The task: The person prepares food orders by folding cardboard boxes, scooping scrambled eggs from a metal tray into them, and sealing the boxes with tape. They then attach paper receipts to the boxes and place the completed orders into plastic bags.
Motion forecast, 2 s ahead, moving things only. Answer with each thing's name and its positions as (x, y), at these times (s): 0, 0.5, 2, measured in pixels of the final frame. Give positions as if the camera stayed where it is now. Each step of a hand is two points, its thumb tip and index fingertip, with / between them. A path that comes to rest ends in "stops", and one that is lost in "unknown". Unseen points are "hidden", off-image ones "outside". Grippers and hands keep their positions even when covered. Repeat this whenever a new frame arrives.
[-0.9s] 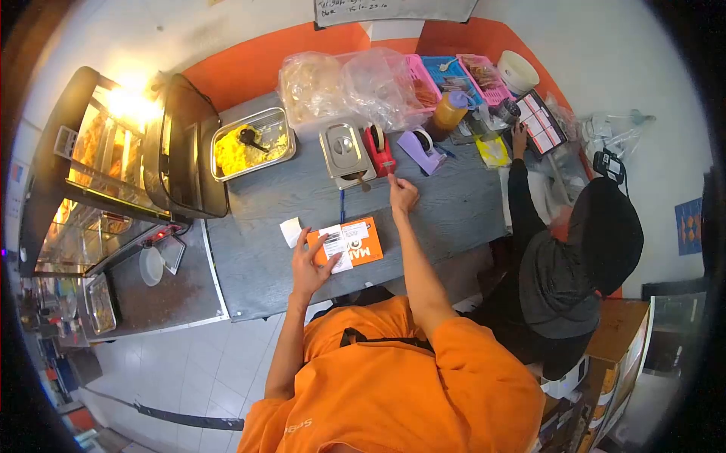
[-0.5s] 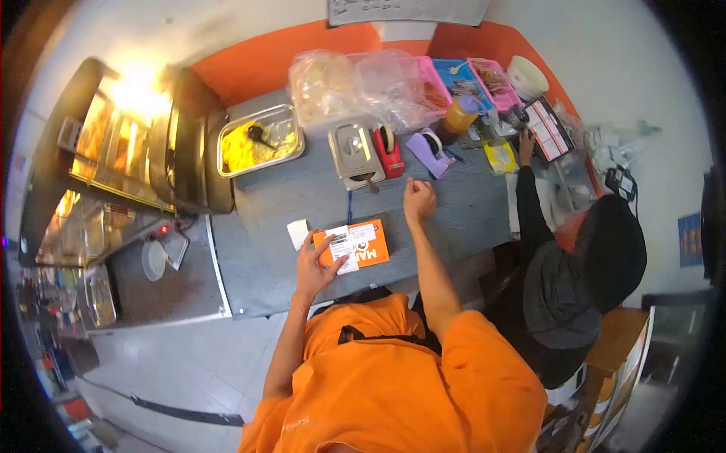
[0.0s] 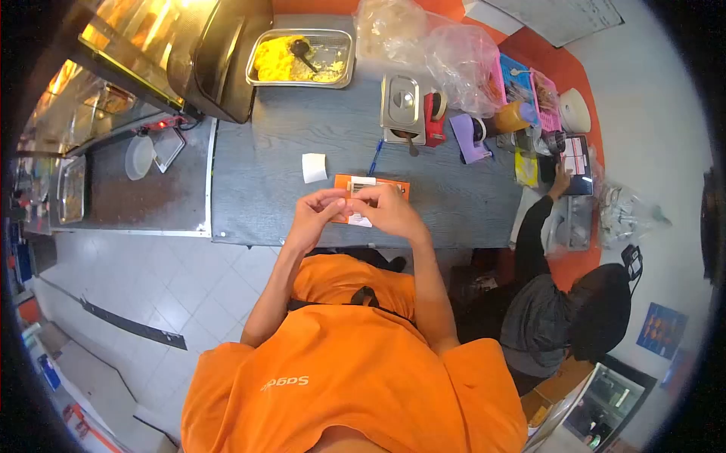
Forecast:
left hand: (343, 202)/(346, 193) (337, 205)/(325, 190) (278, 303)/(271, 304)
right hand: (349, 204)/(351, 205) (356, 208)/(368, 208) (479, 308)/(481, 309)

